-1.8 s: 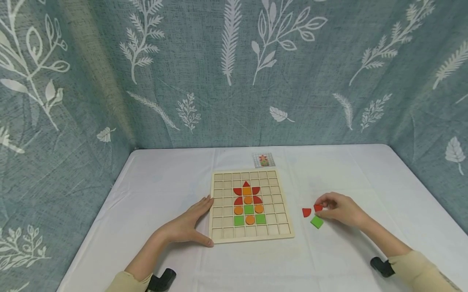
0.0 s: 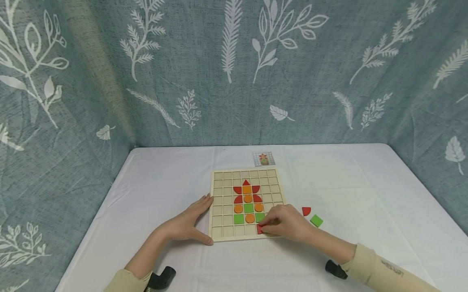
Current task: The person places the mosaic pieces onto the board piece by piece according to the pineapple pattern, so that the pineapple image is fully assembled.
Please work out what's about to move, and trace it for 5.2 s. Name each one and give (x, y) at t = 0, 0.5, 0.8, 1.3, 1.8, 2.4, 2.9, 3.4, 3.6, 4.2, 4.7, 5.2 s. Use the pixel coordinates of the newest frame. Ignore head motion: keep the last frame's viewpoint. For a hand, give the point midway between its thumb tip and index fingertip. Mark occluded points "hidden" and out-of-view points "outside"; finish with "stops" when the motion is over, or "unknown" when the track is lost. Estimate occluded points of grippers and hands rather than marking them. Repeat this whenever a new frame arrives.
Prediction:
green square mosaic piece: (316, 221) (316, 221) (317, 220) (312, 218) (309, 218) (287, 216) (263, 222) (253, 228) stops
right hand: (251, 226) (277, 216) (302, 218) (302, 217) (300, 217) (278, 216) (256, 221) (246, 227) (244, 227) (262, 216) (291, 208) (293, 209)

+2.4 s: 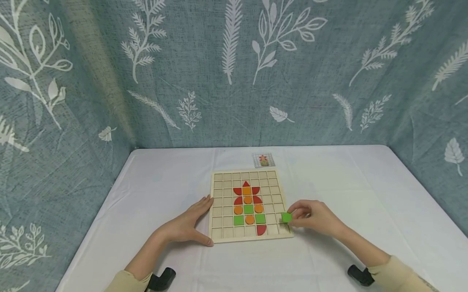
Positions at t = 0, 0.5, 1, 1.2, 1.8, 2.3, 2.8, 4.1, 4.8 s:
green square mosaic piece: (287, 217) (263, 223) (253, 229) (251, 230) (250, 230) (250, 230) (250, 230) (250, 230) hidden
red quarter-circle mosaic piece: (305, 211) (305, 211) (305, 211) (305, 211) (305, 211) (305, 210) (302, 210) (247, 224) hidden
right hand: (278, 217) (256, 222) (246, 228) (244, 228) (261, 217) (291, 209) (293, 210) (241, 224) unknown

